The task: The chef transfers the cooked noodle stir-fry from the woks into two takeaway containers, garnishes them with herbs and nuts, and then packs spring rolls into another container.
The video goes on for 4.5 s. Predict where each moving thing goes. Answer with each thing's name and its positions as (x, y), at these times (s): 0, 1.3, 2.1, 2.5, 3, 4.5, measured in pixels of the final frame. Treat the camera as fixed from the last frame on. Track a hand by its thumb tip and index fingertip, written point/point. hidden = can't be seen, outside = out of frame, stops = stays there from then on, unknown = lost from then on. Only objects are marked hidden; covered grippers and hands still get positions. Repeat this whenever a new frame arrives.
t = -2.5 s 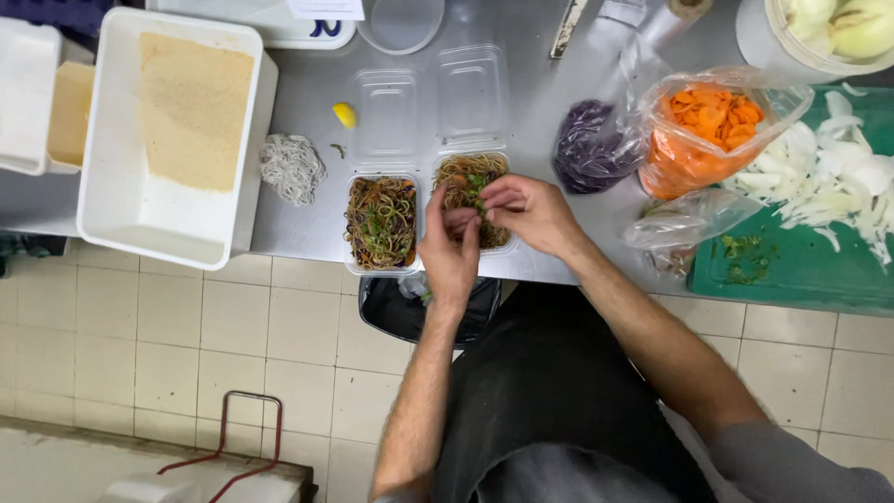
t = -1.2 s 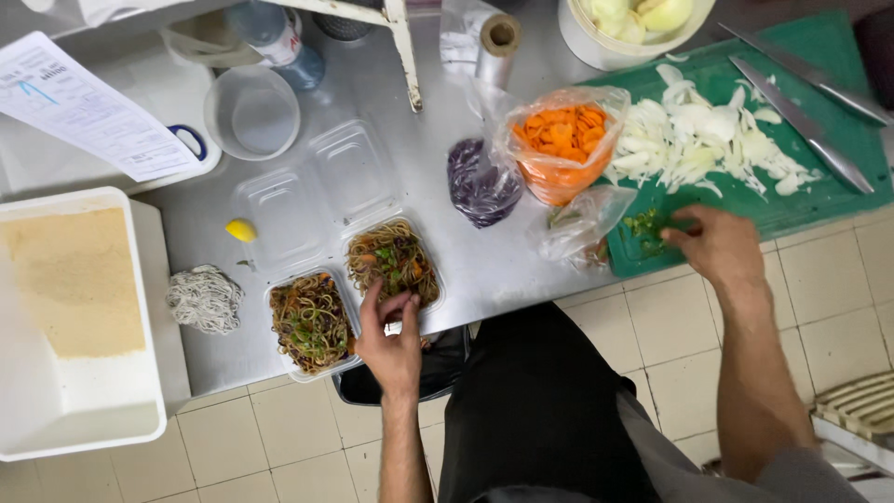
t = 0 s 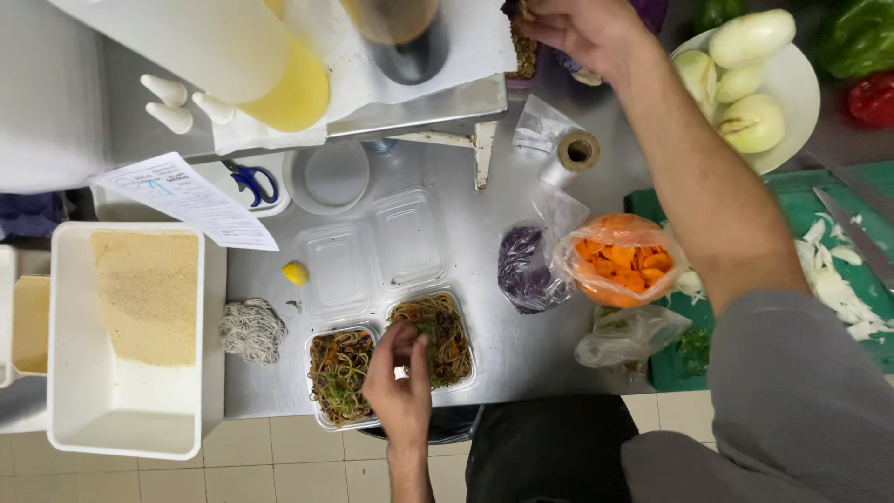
left hand: (425, 340)/(406, 322) (402, 351)/(406, 335) (437, 353)/(440, 345) (434, 352)/(438, 346) (441, 360)/(435, 353) (435, 358)/(431, 348)

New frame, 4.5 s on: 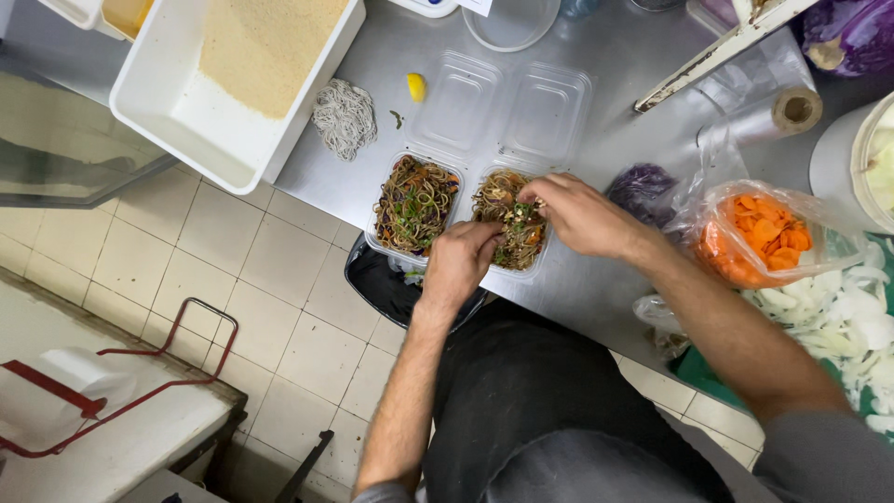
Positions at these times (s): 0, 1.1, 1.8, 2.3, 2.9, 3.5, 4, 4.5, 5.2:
left hand: (504, 240)/(507, 228) (509, 242)/(504, 234) (550, 221)/(548, 214) (563, 217)/(562, 212) (630, 175)/(630, 166) (405, 217)/(409, 221) (407, 227)/(401, 206) (413, 212)/(419, 200) (412, 219)/(407, 218)
right hand: (540, 210)/(518, 196) (519, 204)/(537, 218) (780, 14)/(778, 16) outside (641, 179)/(639, 190) (412, 208)/(423, 218) (431, 188)/(427, 183) (429, 203)/(412, 194) (424, 206)/(420, 202)

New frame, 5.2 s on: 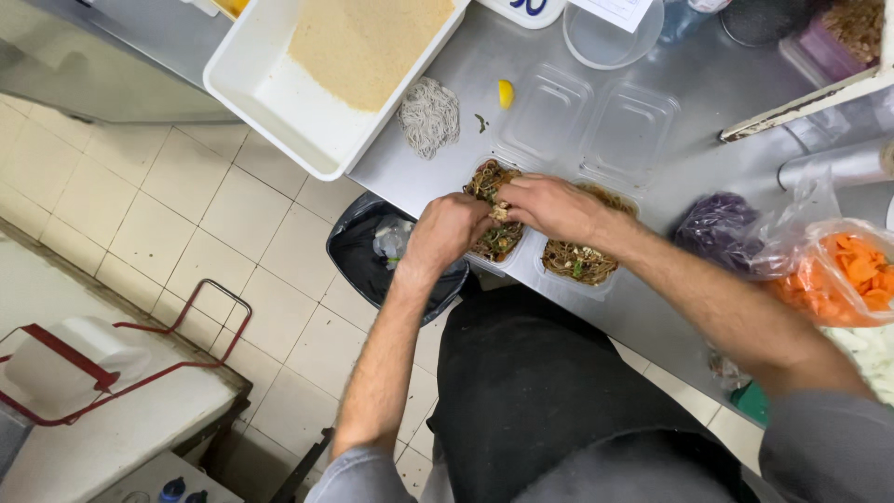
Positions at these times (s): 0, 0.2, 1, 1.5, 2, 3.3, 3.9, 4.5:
left hand: (491, 225)/(484, 224) (487, 226)/(484, 218) (523, 230)/(515, 210) (581, 222)/(576, 203) (641, 222)/(636, 205) (494, 225)/(489, 229) (466, 224)/(456, 226) (467, 212)/(462, 210)
right hand: (505, 214)/(499, 209) (507, 205)/(501, 197) outside (873, 58)/(864, 54) (857, 44)/(855, 30) (516, 214)/(510, 214) (608, 206)/(614, 211) (618, 231)/(616, 225)

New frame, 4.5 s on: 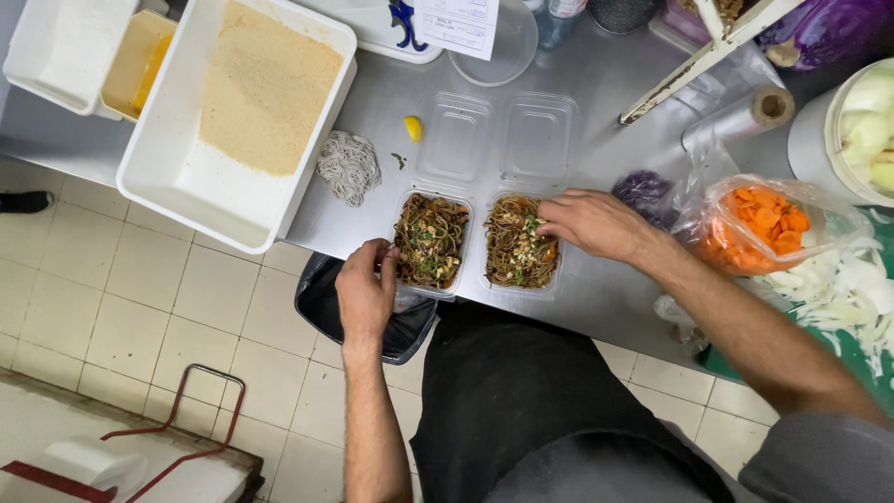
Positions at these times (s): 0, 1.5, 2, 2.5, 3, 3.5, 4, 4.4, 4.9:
shaker with orange lid and green cap: hidden hidden hidden (616, 260) (607, 256) (592, 264) (562, 249) (565, 231) (486, 250)
left hand: (395, 248)/(390, 247) (676, 169)/(669, 143) (424, 226)/(411, 206) (442, 251)/(435, 234) (492, 298)/(478, 249) (498, 292)/(489, 251) (493, 289)/(483, 253) (501, 301)/(479, 298) (448, 371)/(442, 367)

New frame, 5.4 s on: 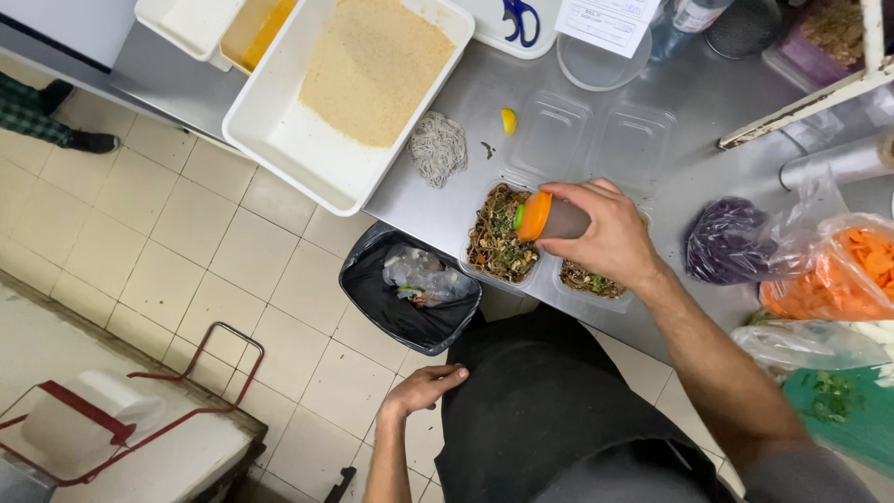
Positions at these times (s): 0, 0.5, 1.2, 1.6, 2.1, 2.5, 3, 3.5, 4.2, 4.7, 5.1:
clear clamshell container of noodles: (598, 254) (598, 254) (598, 254) (599, 240) (611, 247) (606, 254) (607, 258) (619, 274) (610, 277) (601, 283) (601, 285)
shaker with orange lid and green cap: (550, 218) (553, 233) (732, 153) (741, 158) stops
left hand: (468, 371)/(466, 369) (465, 365)/(469, 354) (597, 140)/(591, 108) (598, 122)/(597, 92) (609, 291)/(630, 290) (586, 306)/(580, 278) (585, 296)/(578, 285) (571, 294)/(567, 280) (595, 332)/(557, 267) (583, 338)/(547, 272) (584, 339)/(547, 270)
right hand: (540, 248)/(542, 190) (545, 263)/(546, 202) (701, 178)/(756, 177) (678, 256)/(684, 247) (666, 281)/(625, 279) (638, 303)/(653, 281) (640, 306)/(657, 296) (614, 331)/(625, 307) (664, 282)/(661, 275) (618, 236)/(617, 227) (606, 236)/(609, 227)

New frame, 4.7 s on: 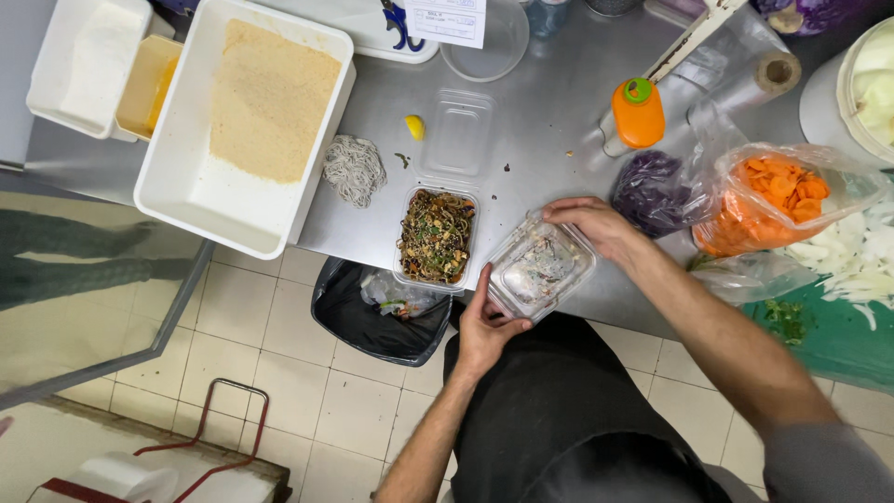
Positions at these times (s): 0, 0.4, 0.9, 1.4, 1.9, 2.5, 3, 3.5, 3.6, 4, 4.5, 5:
clear clamshell container of noodles: (541, 265) (539, 268) (546, 230) (562, 201) (562, 201) (562, 201) (562, 201) (562, 201) (562, 201) (562, 201) (562, 201) hidden
clear clamshell container of noodles: (436, 238) (436, 238) (436, 238) (435, 240) (449, 252) (455, 255) (463, 251) (452, 247) (450, 246) (435, 261) (463, 268) (564, 197)
white paper order ticket: (446, 21) (446, 21) (446, 21) (446, 21) (446, 21) (446, 21) (446, 21) (446, 21) (446, 21) (446, 21) (446, 21) outside
left hand: (533, 323)/(486, 266) (532, 324)/(485, 265) (548, 293)/(502, 242) (424, 167)/(411, 163) (405, 220)/(412, 199) (434, 302)/(423, 267) (439, 298)/(425, 273) (454, 300)/(397, 267) (453, 298)/(395, 264) (441, 319)/(381, 266) (434, 306)/(400, 262) (537, 256)/(525, 264)
right hand: (543, 217)/(542, 207) (528, 220)/(532, 210) (537, 173)/(530, 158) (466, 285)/(473, 259) (511, 263)/(501, 259) (494, 293)/(510, 284) (494, 294)/(501, 287) (451, 302)/(462, 296) (451, 301)/(459, 298) (482, 251)/(484, 242) (461, 206)/(463, 203) (469, 25)/(462, 11)

